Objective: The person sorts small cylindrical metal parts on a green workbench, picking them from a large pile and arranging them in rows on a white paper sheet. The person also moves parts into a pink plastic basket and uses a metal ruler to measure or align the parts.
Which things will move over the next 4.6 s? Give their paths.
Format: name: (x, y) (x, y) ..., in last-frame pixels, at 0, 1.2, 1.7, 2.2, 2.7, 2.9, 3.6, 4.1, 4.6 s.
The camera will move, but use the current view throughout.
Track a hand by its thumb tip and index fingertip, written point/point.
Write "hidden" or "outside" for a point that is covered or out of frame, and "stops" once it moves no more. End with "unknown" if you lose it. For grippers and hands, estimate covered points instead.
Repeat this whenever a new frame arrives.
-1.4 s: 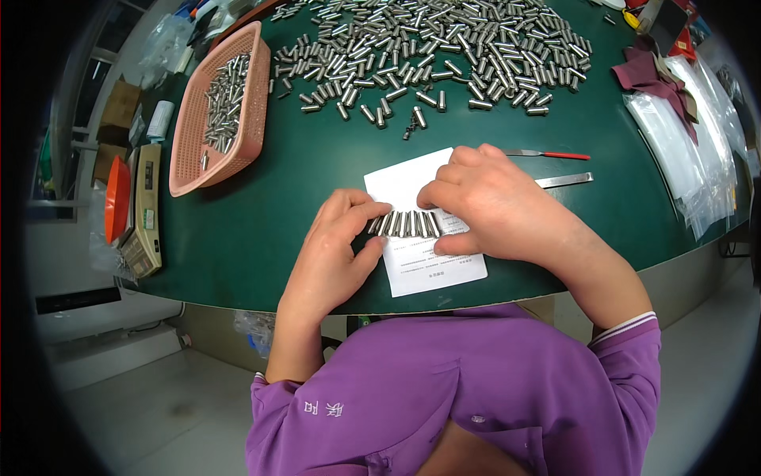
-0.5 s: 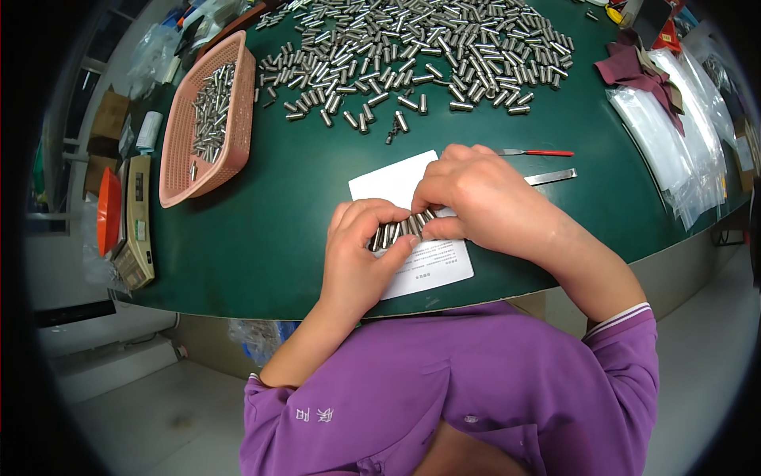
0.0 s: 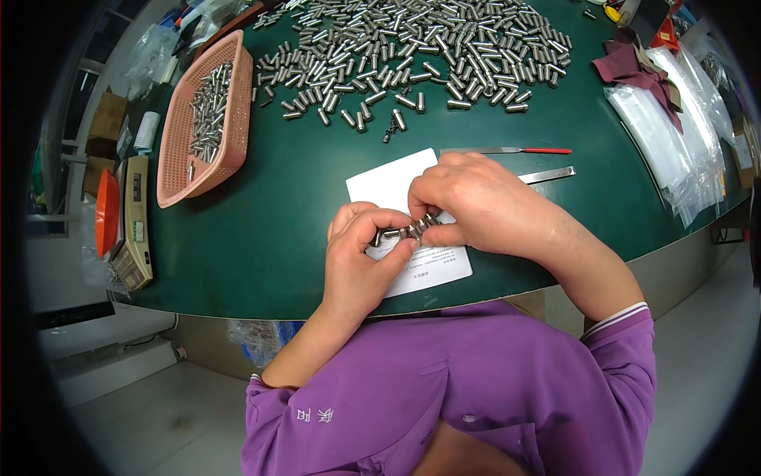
bunch of small steel cylinders: (424, 223) (397, 220) (452, 159) (466, 130) (465, 130) (464, 129) hidden hidden hidden
bunch of small steel cylinders: (389, 233) (376, 242) (390, 232) (393, 227) (394, 229) (392, 229) (401, 236) (388, 236) (405, 221)
left hand: (410, 244)/(403, 226) (389, 240)/(383, 223) (405, 246)/(394, 220) (405, 244)/(392, 218) (402, 246)/(395, 220) (401, 245)/(396, 218) (408, 253)/(403, 220) (387, 260)/(370, 187) (396, 245)/(373, 173)
right hand: (431, 235)/(430, 216) (402, 216)/(421, 192) (433, 111)/(431, 145) (457, 80)/(444, 126) (456, 84)/(439, 121) (457, 82)/(444, 124) (224, 154)/(219, 144) (418, 236)/(409, 202) (437, 226)/(410, 192)

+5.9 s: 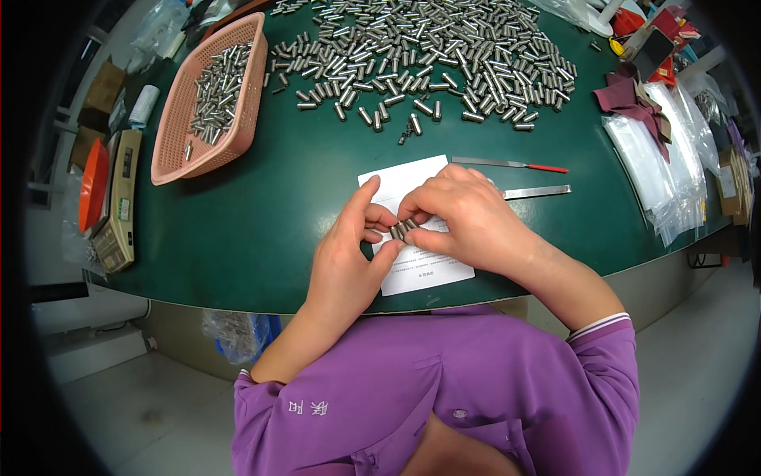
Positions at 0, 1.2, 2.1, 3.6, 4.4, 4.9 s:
bunch of small steel cylinders: (403, 228) (404, 228) (402, 230) (382, 198) (359, 187) (330, 174)
left hand: (393, 244)/(376, 178) (401, 242)/(365, 171) (399, 243)/(364, 172) (371, 197)/(373, 185) (346, 187)/(363, 178) (318, 171)/(324, 161)
right hand: (417, 236)/(411, 219) (416, 237)/(410, 219) (418, 238)/(408, 225) (449, 164)/(448, 149) (433, 195)/(415, 178) (674, 120)/(670, 124)

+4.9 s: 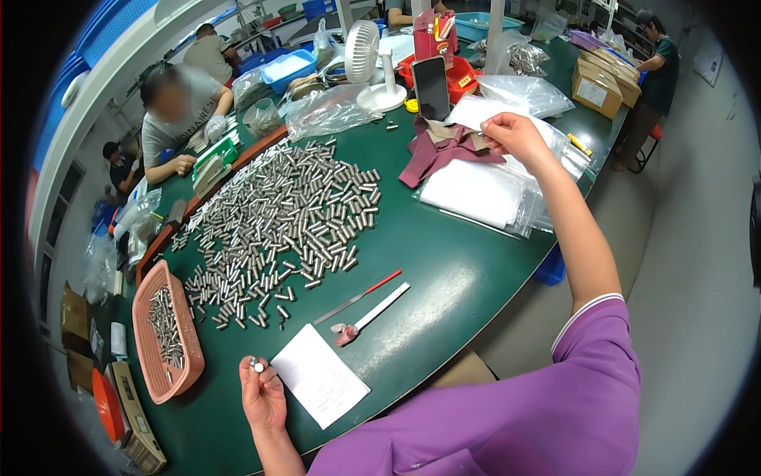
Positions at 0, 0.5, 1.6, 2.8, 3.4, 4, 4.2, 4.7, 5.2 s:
bunch of small steel cylinders: (257, 365) (238, 377) (181, 400) (161, 373) (169, 368) (174, 368) hidden hidden hidden
left hand: (249, 367)/(249, 359) (228, 376)/(236, 369) (174, 404)/(171, 392) (163, 372)/(153, 366) (173, 368)/(165, 363) (176, 369)/(169, 363) (179, 369)/(176, 362) (172, 368)/(165, 362) (171, 369)/(167, 363)
right hand: (480, 125)/(483, 131) (475, 119)/(476, 119) (396, 187)/(385, 179) (201, 352)/(195, 349) (175, 359)/(170, 353) (177, 362)/(170, 353) (188, 362)/(181, 356) (158, 334)/(160, 337) (158, 336)/(159, 332)

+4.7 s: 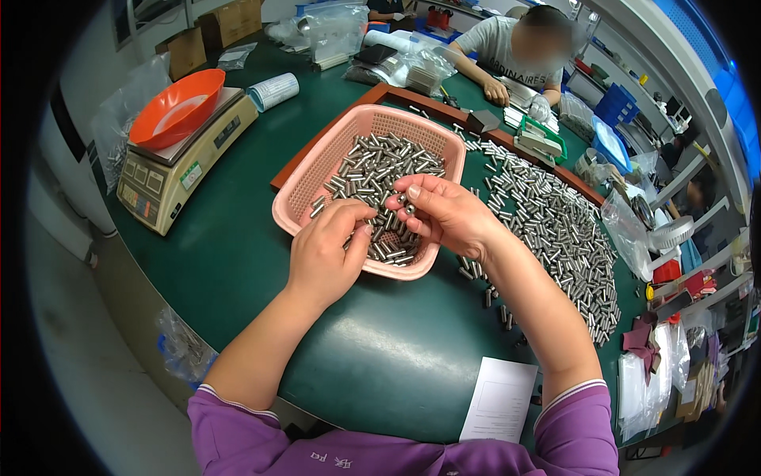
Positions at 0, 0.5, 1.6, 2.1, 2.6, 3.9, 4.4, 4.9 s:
right hand: (407, 190)/(394, 188) (400, 189)/(398, 182) (408, 220)/(390, 219) (408, 230)/(403, 228) (394, 231)/(385, 217) (387, 220)/(381, 198) (405, 260)/(391, 248) (382, 240)/(375, 232)

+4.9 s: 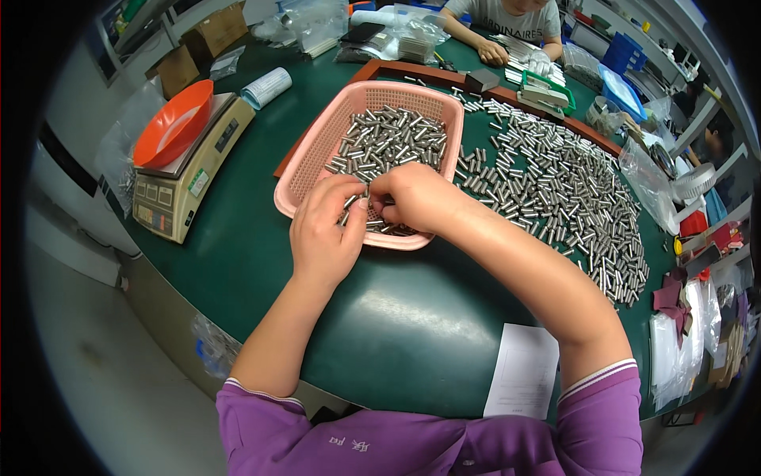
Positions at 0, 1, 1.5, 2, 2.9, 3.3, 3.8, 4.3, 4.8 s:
bunch of small steel cylinders: (350, 207) (332, 217) (331, 210) (331, 211) (338, 213) (333, 214) (333, 213) hidden hidden
small steel cylinder: hidden (355, 196) (357, 189) (359, 190) (364, 191) (378, 193) (379, 193) hidden hidden
left hand: (357, 200)/(357, 189) (361, 202)/(347, 196) (357, 199)/(349, 189) (352, 198)/(347, 186) (354, 201)/(354, 179) (356, 201)/(349, 178) (357, 199)/(349, 176) (344, 198)/(349, 188) (323, 177)/(319, 151)
right hand: (388, 213)/(380, 207) (367, 189)/(362, 182) (366, 197)/(362, 187) (361, 204)/(363, 193) (363, 201)/(356, 190) (373, 212)/(351, 176) (368, 214)/(351, 173) (366, 212)/(352, 189) (642, 278)/(647, 254)

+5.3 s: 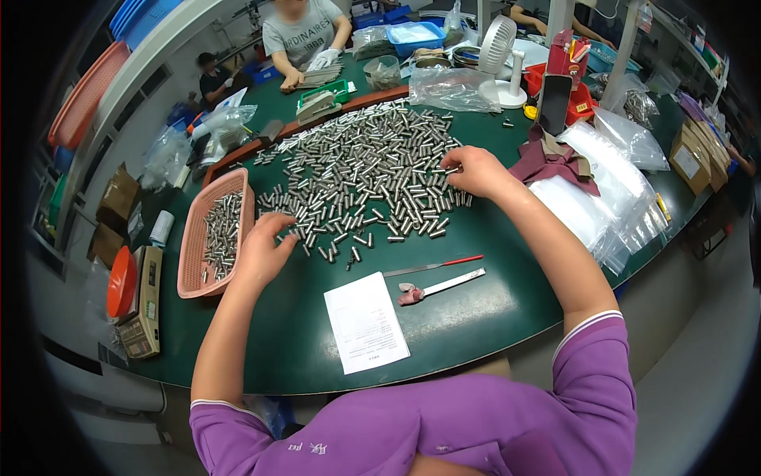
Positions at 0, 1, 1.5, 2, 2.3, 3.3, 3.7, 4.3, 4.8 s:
handful of small steel cylinders: hidden hidden (343, 148) (337, 237) (341, 283) (347, 267) (344, 278) (339, 279) (337, 279)
handful of small steel cylinders: (452, 171) (381, 142) (392, 136) (394, 165) (383, 255) (369, 261) (367, 271) (372, 265) (370, 262)
left hand: (293, 237)/(292, 220) (361, 159)/(361, 150) (352, 154)/(352, 147) (342, 239)/(347, 231) (342, 290)/(346, 281) (348, 278)/(348, 254) (338, 283)/(347, 268) (341, 284)/(338, 272) (336, 284)/(333, 275)
right hand: (451, 180)/(445, 166) (389, 150)/(380, 140) (395, 144)/(388, 136) (396, 176)/(389, 169) (390, 261)/(378, 256) (386, 259)/(373, 247) (380, 270)/(371, 262) (383, 267)/(376, 257) (376, 266)/(371, 258)

